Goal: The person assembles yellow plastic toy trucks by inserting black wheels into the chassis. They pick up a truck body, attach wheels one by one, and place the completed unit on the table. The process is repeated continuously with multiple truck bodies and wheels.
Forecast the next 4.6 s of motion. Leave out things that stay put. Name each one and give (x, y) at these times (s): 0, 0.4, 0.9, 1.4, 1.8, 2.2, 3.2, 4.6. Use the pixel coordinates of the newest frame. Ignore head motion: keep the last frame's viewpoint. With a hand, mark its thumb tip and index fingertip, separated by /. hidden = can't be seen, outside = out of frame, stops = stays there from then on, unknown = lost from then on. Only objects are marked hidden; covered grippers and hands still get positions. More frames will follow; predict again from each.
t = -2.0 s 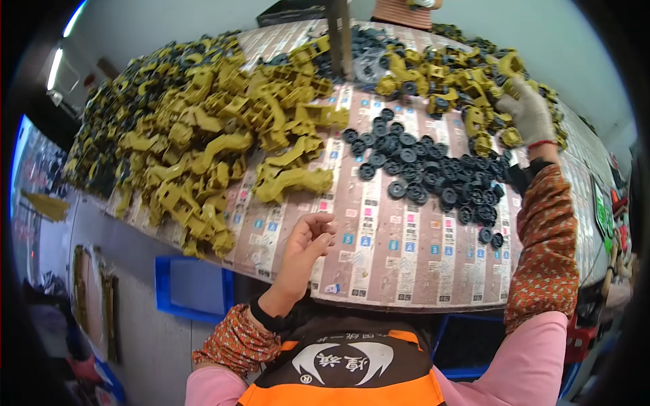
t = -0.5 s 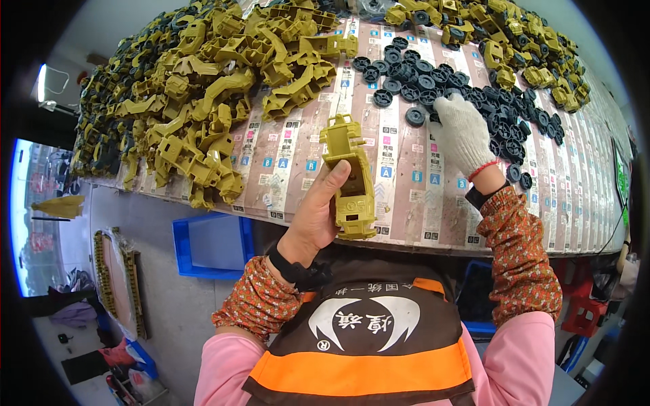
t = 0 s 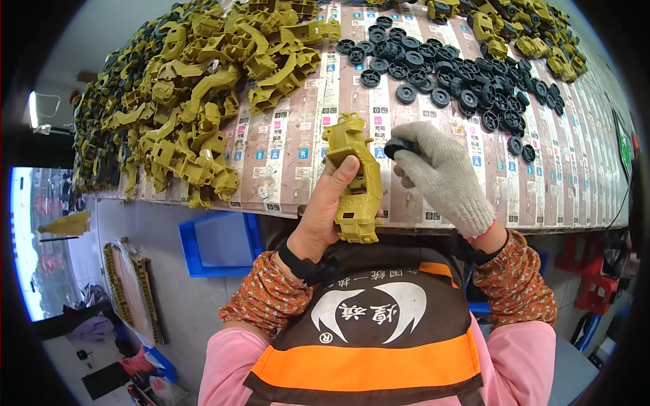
yellow toy truck body: (353, 178) (369, 192) (376, 195) (381, 200) (389, 199) (366, 187) (348, 172) (357, 166)
black toy wheel: (399, 148) (390, 154) (399, 153) (400, 173) (412, 169) (386, 149) (345, 129) (377, 126)
black toy wheel: hidden hidden hidden hidden hidden (466, 105) (391, 190) (391, 200)
left hand: (349, 158)/(363, 153) (368, 169)/(365, 153) (381, 179)/(369, 154) (391, 194)/(375, 158) (401, 192)/(387, 160) (350, 159)/(377, 165) (324, 144)/(348, 145) (384, 172)/(341, 126)
right hand: (399, 153)/(396, 140) (395, 167)/(393, 143) (402, 166)/(402, 144) (409, 189)/(408, 176) (431, 167)/(421, 161) (474, 103)/(470, 93) (398, 198)/(393, 180) (407, 209)/(398, 192)

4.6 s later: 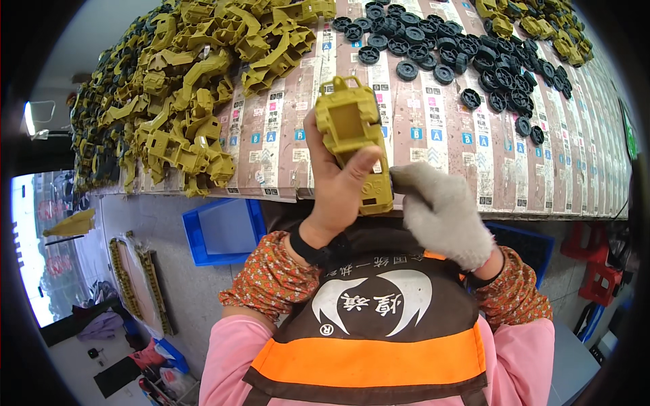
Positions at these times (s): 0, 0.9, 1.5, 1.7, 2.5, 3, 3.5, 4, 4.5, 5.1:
yellow toy truck body: (355, 145) (351, 151) (362, 167) (373, 175) (384, 179) (390, 187) (367, 169) (354, 171) (351, 164) (350, 158)
black toy wheel: (394, 182) hidden hidden hidden (365, 139) (371, 151) (338, 118) hidden hidden (308, 119)
black toy wheel: (469, 98) (469, 98) (463, 109) (421, 125) (413, 129) (417, 155) (381, 115) (365, 120) (352, 114) (348, 103)
black toy wheel: (443, 74) (443, 74) (443, 74) (443, 74) (443, 74) (443, 74) (443, 74) (440, 82) (406, 145) (388, 183)
left hand: (385, 152)/(338, 104) (333, 111)/(358, 111) (354, 131)/(366, 125) (372, 140)/(376, 127) (396, 156)/(371, 115) (409, 180)/(383, 125) (375, 138)/(353, 104) (353, 141)/(349, 115) (343, 135)/(337, 112) (353, 129)/(313, 94)
right hand: (411, 191)/(401, 173) (443, 153)/(442, 138) (464, 109)/(475, 100) (425, 123)/(428, 117) (415, 142)/(413, 118) (421, 162)/(417, 149) (452, 63)/(447, 60) (447, 81)/(445, 70) (414, 157)/(407, 138) (399, 192)/(386, 166)

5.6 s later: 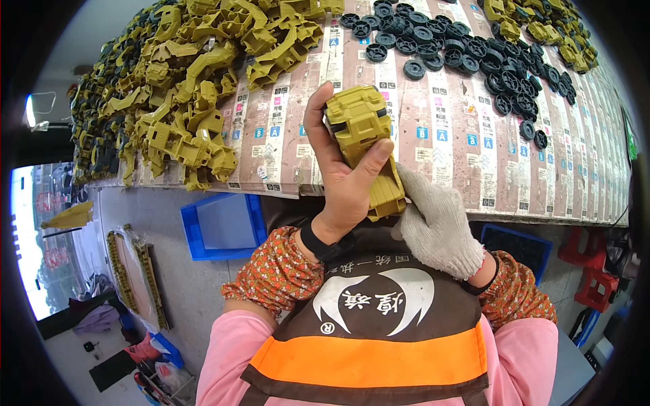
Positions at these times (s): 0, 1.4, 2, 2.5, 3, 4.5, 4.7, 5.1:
yellow toy truck body: (368, 152) outside (541, 21) (541, 21) (541, 21) hidden hidden hidden
yellow toy truck body: (285, 53) (285, 53) (285, 54) (325, 97) (342, 114) (378, 174) (380, 179) (399, 188)
black toy wheel: (376, 53) (376, 53) (376, 53) (373, 54) hidden (407, 127) (404, 136) (427, 162)
left hand: (388, 142)/(322, 86) (238, 130)/(239, 112) (290, 75)/(271, 53) (333, 120)/(307, 103) (348, 112)/(331, 100) (390, 160)/(383, 140) (394, 167)/(383, 143) (413, 188)/(396, 153)
right hand: (404, 207)/(396, 174) outside (446, 100)/(437, 78) (385, 55)/(379, 47) (395, 96)/(394, 86) (410, 144)/(409, 116) (411, 154)/(409, 125) (433, 174)/(427, 144)

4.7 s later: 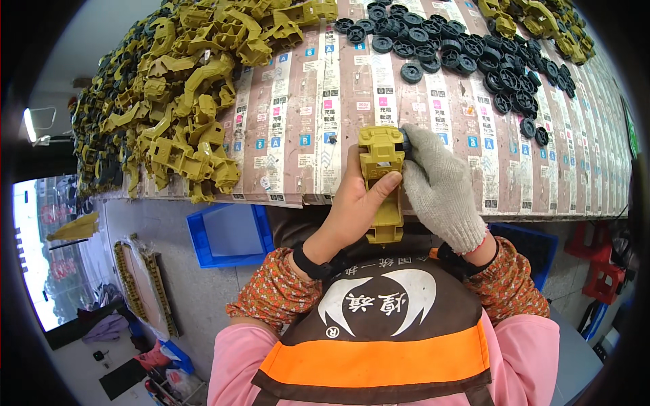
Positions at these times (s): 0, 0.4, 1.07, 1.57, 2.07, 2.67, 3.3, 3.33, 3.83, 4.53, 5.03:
yellow toy truck body: (383, 185) (403, 193) (393, 176) (378, 171) (373, 165) (371, 160) (371, 160) (371, 160) (386, 174) (403, 185) (380, 156)
black toy wheel: (404, 142) (430, 167) (406, 121) (385, 115) (377, 111) (375, 108) (378, 114) (379, 116) (401, 127) hidden hidden
black toy wheel: (527, 128) (527, 128) (528, 127) (472, 147) (408, 196) (406, 189) (410, 187) (411, 188) hidden hidden hidden
left hand: (396, 173)/(384, 148) (416, 193)/(398, 158) (379, 143)/(401, 151) (344, 129)/(391, 143) (344, 134)/(381, 138) (354, 138)/(371, 130) (374, 159)/(355, 125) (374, 163)/(355, 127) (407, 192)/(362, 135) (379, 133)/(390, 120) (306, 115)/(358, 103)
right hand: (413, 159)/(410, 130) (435, 179)/(428, 148) (526, 126)/(535, 125) (475, 150)/(471, 127) (416, 189)/(404, 179) (416, 191)/(402, 173) (417, 207)/(411, 165) (417, 210)/(411, 166) (417, 221)/(407, 167) (448, 161)/(439, 121) (477, 172)/(478, 156)

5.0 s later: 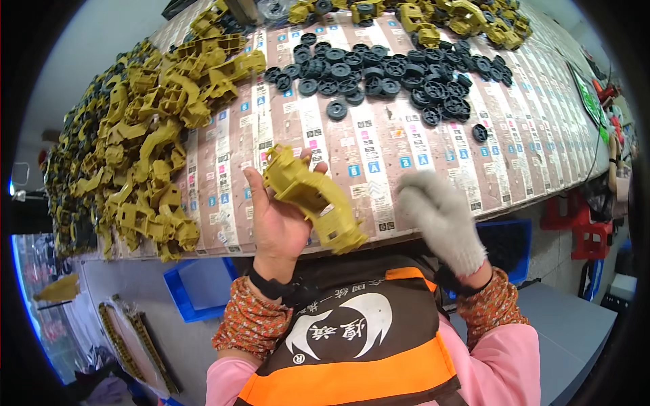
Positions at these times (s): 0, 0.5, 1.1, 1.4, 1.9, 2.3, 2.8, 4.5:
yellow toy truck body: (313, 199) (331, 210) (343, 217) (344, 218) (356, 225) (354, 221) (326, 211) outside
black toy wheel: hidden hidden hidden (323, 189) (339, 204) (338, 196) hidden hidden
black toy wheel: (480, 133) (477, 137) (374, 174) (368, 181) (380, 205) (360, 190) (334, 172) hidden
left hand: (243, 172)/(290, 151) (311, 177)/(334, 168) (347, 198)/(336, 164) (356, 203)/(328, 162) (376, 227)/(345, 174) (373, 216)/(345, 165) (311, 182)/(317, 165) (220, 180)/(211, 158)
right hand: (413, 191)/(412, 176) (479, 135)/(488, 132) (378, 181)/(379, 173) (374, 195)/(374, 172) (383, 216)/(378, 192) (394, 180)/(386, 176) (434, 113)/(441, 106) (439, 11)/outside

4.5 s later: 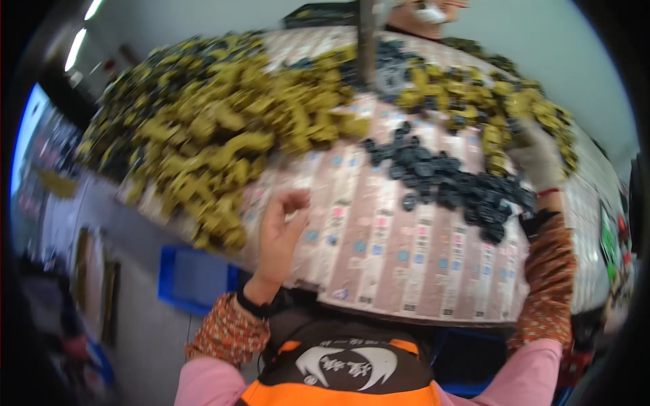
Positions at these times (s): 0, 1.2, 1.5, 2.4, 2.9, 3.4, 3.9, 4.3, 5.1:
yellow toy truck body: hidden (246, 193) (254, 197) (238, 194) (364, 217) (368, 243) (362, 248) (364, 268) (379, 297)
black toy wheel: hidden hidden hidden hidden hidden hidden (470, 280) (474, 280) (416, 278)
pile of black toy wheels: (452, 183) (452, 183) (452, 183) (445, 185) (437, 190) (434, 207) stops
left hand: (304, 214)/(303, 192) (258, 198)/(241, 184) (244, 212)/(243, 193) (252, 221)/(241, 195) (346, 244)/(351, 213) (357, 268)/(375, 247) (349, 245)/(373, 250) (367, 266)/(378, 244) (389, 300)/(390, 278)
right hand: (514, 147)/(513, 135) (474, 245)/(474, 226) (543, 213)/(556, 209) (492, 197)/(498, 186) (446, 213)/(462, 195) (498, 251)/(498, 240) (468, 284)/(476, 273) (470, 281)/(473, 276) (412, 289)/(421, 269)

